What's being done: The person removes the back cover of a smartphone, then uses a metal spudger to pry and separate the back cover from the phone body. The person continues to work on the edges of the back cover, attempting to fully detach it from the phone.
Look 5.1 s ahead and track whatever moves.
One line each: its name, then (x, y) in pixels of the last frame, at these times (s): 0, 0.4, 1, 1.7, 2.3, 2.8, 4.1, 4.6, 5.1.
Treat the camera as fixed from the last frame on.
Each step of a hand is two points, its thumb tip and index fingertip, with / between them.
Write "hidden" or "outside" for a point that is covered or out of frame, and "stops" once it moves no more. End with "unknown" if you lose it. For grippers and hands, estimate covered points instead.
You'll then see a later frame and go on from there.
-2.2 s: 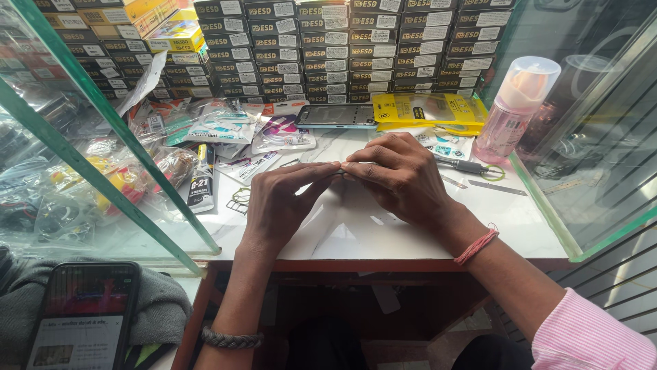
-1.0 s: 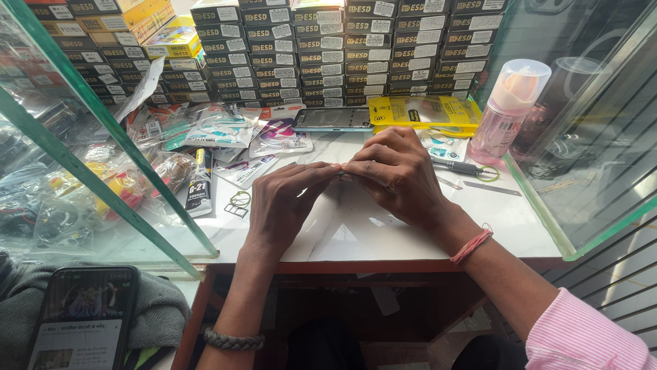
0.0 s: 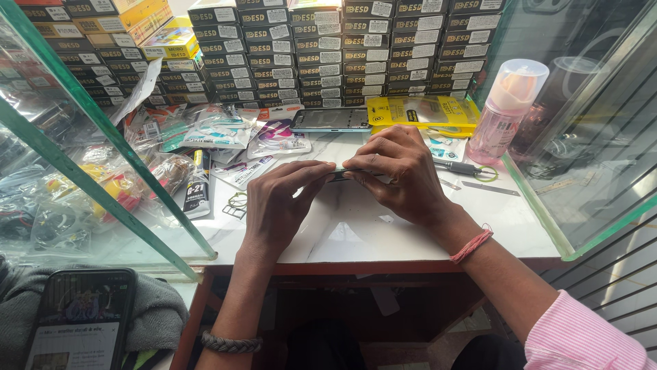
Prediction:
light green smartphone: (341, 175) (342, 172) (342, 173) (353, 164) stops
left hand: (328, 179)/(332, 166) (328, 178)/(328, 165) (330, 177)/(329, 167) (344, 162)/(343, 147) (352, 165)/(352, 151) stops
right hand: (348, 177)/(348, 166) (357, 176)/(356, 163) (353, 177)/(354, 165) (366, 161)/(367, 152) stops

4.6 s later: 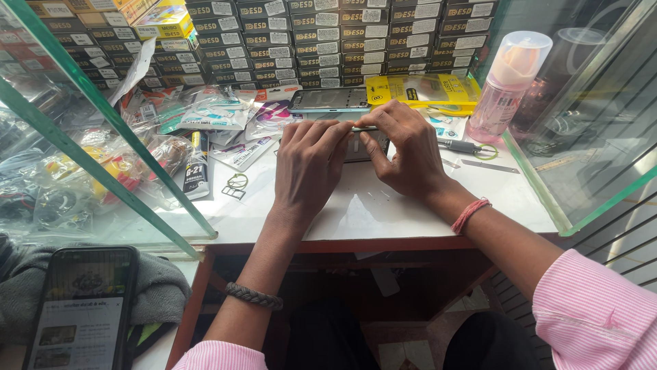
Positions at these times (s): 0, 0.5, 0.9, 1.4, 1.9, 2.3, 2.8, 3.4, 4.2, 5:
light green smartphone: (349, 145) (349, 144) (343, 146) (336, 147) (337, 145) (338, 140) (340, 139) (345, 134) (349, 128) (346, 128)
left hand: (349, 137)/(349, 124) (349, 139)/(353, 125) (349, 138)/(347, 127) (352, 141)/(354, 130) (350, 139)/(351, 125) (352, 139)/(355, 125) (350, 139)/(355, 123) (356, 140)/(357, 120) (354, 142)/(362, 121) (352, 139)/(357, 125)

